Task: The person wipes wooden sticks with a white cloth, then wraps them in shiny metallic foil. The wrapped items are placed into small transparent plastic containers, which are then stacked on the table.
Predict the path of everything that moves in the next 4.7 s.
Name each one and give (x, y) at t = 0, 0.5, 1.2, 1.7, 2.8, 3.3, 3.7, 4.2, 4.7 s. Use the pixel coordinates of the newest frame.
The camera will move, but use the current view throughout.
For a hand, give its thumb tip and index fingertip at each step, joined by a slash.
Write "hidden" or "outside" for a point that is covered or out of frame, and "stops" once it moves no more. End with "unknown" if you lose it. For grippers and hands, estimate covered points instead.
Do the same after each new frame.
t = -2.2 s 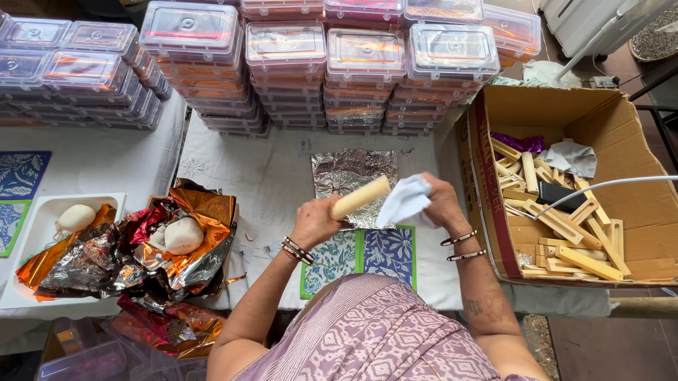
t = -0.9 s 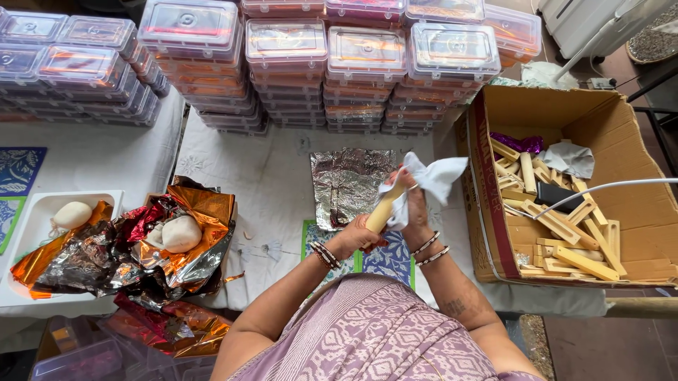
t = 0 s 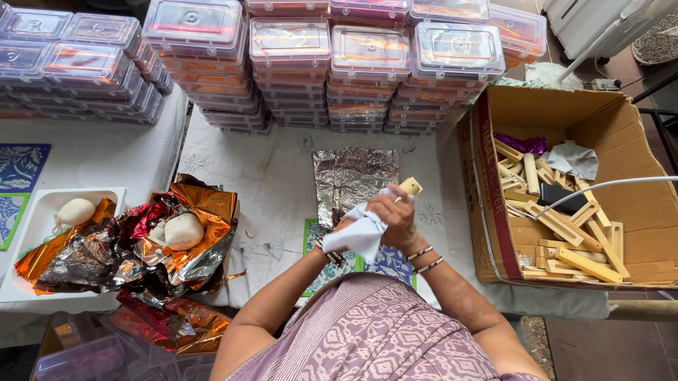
wooden stick: (390, 203) (379, 193) (387, 190) (389, 193) hidden hidden (363, 185) (389, 209) (397, 200)
white cloth: (358, 232) (402, 204) (415, 187) (419, 187) (367, 222) (374, 231) (422, 180) (435, 179) (368, 229)
left hand: (375, 235)/(380, 222) (374, 227)/(371, 209) (378, 227)/(379, 216) (380, 233)/(382, 223) (358, 221)/(358, 217) (361, 223)/(351, 221) (360, 212)/(350, 207) (375, 243)/(375, 228) (378, 243)/(372, 231)
right hand: (361, 217)/(365, 211) (417, 183)/(393, 180) (379, 195)/(374, 194) (389, 187)/(383, 182) (384, 243)/(384, 225) (397, 237)/(392, 220) (410, 182)/(407, 173) (412, 165)/(408, 166) (362, 215)/(369, 212)

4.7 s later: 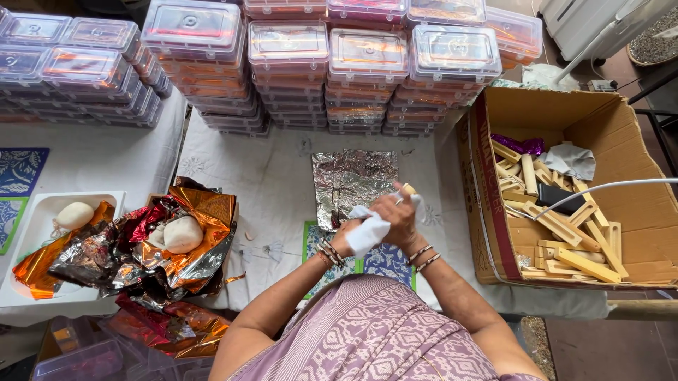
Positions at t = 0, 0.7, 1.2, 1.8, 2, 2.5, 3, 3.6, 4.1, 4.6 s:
wooden stick: (397, 200) (386, 201) (368, 200) (361, 215) (360, 200) (372, 221) (385, 197) (383, 200) (366, 217) (359, 211)
white cloth: (369, 230) (411, 202) (393, 193) (386, 200) (389, 180) (377, 185) (376, 221) (385, 215) (386, 233) (388, 222)
left hand: (379, 244)/(373, 232) (386, 232)/(376, 226) (349, 209)/(354, 184) (343, 220)/(343, 213) (354, 223)/(345, 216) (370, 245)/(365, 230) (379, 224)/(371, 220) (370, 232)/(374, 225) (378, 215)/(368, 203) (356, 193)/(346, 196)
right hand: (363, 216)/(370, 212) (388, 191)/(374, 197) (373, 223)/(375, 204) (390, 231)/(399, 217) (381, 201)/(395, 186) (383, 193)/(387, 189) (376, 197)/(371, 193) (376, 205)/(374, 197) (369, 236)/(370, 226) (374, 240)/(380, 231)

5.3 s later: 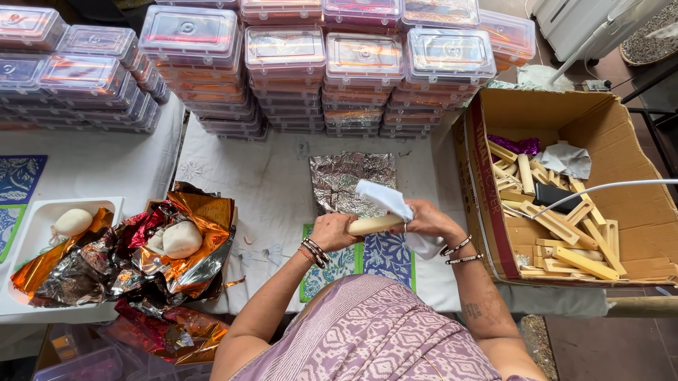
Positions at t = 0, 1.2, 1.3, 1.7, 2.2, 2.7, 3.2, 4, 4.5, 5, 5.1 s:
wooden stick: (373, 224) (380, 215) (375, 225) (383, 225) (381, 206) (375, 228) (373, 229) (379, 223) (380, 205) (373, 191) (373, 192)
white cloth: (394, 208) (437, 179) (402, 194) (390, 184) (393, 206) (380, 213) (388, 206) (389, 182) (392, 212) (387, 198) (379, 205)
left hand: (364, 239)/(358, 227) (376, 248)/(370, 233) (380, 246)/(374, 236) (378, 256)/(373, 242) (374, 243)/(367, 211) (362, 232)/(380, 212) (352, 229)/(353, 224) (371, 252)/(364, 239) (374, 234)/(370, 222) (366, 234)/(364, 217) (360, 224)/(361, 202)
right hand: (393, 236)/(391, 214) (427, 183)/(419, 179) (400, 206)/(392, 196) (402, 193)/(399, 193) (380, 206)/(371, 202) (376, 242)/(376, 231) (390, 245)/(395, 232) (396, 192)/(399, 196) (403, 191)/(377, 194) (375, 219)/(378, 211) (377, 228)/(382, 215)

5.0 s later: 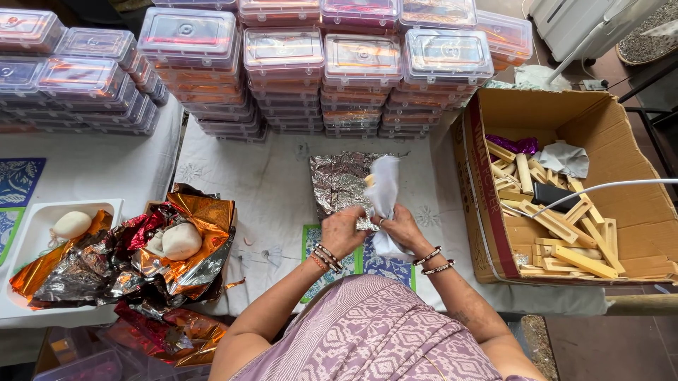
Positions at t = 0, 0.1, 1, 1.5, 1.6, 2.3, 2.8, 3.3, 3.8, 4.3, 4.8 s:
wooden stick: (371, 190) (370, 192) (366, 206) (369, 229) (377, 225) (376, 221) (365, 236) (362, 237) (381, 235) (392, 233) (388, 245)
white cloth: (385, 198) (377, 204) (414, 186) (372, 189) (390, 181) (444, 229) stops
left hand: (364, 233)/(362, 217) (358, 224)/(359, 202) (360, 230)/(349, 221) (373, 249)/(370, 233) (372, 251)/(369, 236) (367, 250)/(366, 235) (363, 257)/(360, 241) (365, 244)/(359, 232) (359, 224)/(356, 220) (334, 265)/(330, 239) (338, 268)/(332, 242)
right hand: (373, 219)/(376, 211) (375, 228)/(380, 214) (391, 199)/(401, 194) (373, 206)/(375, 204) (390, 196)/(392, 201) (412, 194)/(404, 186) (371, 232)/(371, 223) (370, 251)/(372, 236) (369, 249)/(371, 240) (378, 247)/(381, 242) (391, 261)/(398, 251)

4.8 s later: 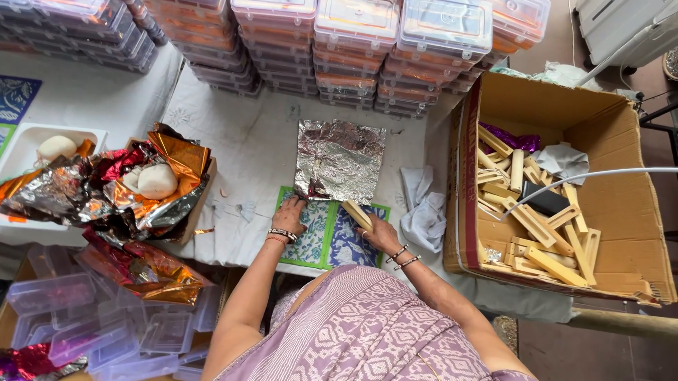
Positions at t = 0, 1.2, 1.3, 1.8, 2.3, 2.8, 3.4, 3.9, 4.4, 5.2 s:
wooden stick: (358, 215) (357, 213) (360, 212) (367, 209) (370, 202) (327, 182) (321, 180) (325, 176) hidden hidden
left hand: (305, 228)/(305, 202) (311, 196)/(314, 190) (312, 197)/(316, 191) (312, 192)/(314, 189) (309, 193)/(313, 189) (304, 192)/(309, 186) (305, 189)/(308, 183) (310, 178)/(311, 171) (322, 185)/(332, 173) (318, 178)/(329, 167)
right hand: (357, 230)/(367, 223) (352, 226)/(362, 220) (354, 226)/(363, 219) (359, 221)/(366, 216) (363, 212)/(371, 210) (340, 195)/(338, 178) (330, 193)/(332, 172) (344, 190)/(336, 173) (343, 184)/(337, 172) (346, 186)/(345, 170)

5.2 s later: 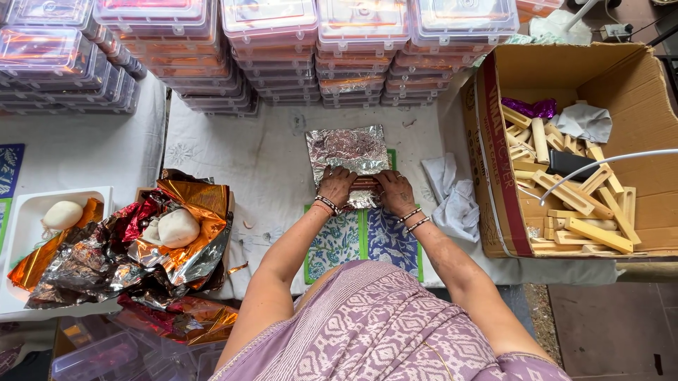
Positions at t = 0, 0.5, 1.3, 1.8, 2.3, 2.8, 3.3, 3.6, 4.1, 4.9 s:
silver and copper foil sheet: (354, 173) (359, 171) (363, 174) (365, 171) (361, 165) (360, 159) (361, 152) (360, 148) (371, 126) (370, 161)
left hand: (347, 188)/(355, 174) (344, 181)/(354, 170) (347, 183)/(353, 171) (347, 174)/(352, 165) (344, 168)/(349, 159) (345, 163)/(347, 156) (346, 157)/(349, 147) (342, 156)/(349, 143) (333, 116)/(331, 100) (359, 165)/(364, 141)
right hand: (378, 191)/(374, 175) (380, 180)/(372, 165) (376, 180)/(374, 168) (375, 178)/(373, 163) (374, 169)/(370, 156) (374, 164)/(371, 149) (373, 155)/(372, 143) (373, 155)/(372, 140) (389, 144)/(380, 148) (383, 187)/(378, 166)

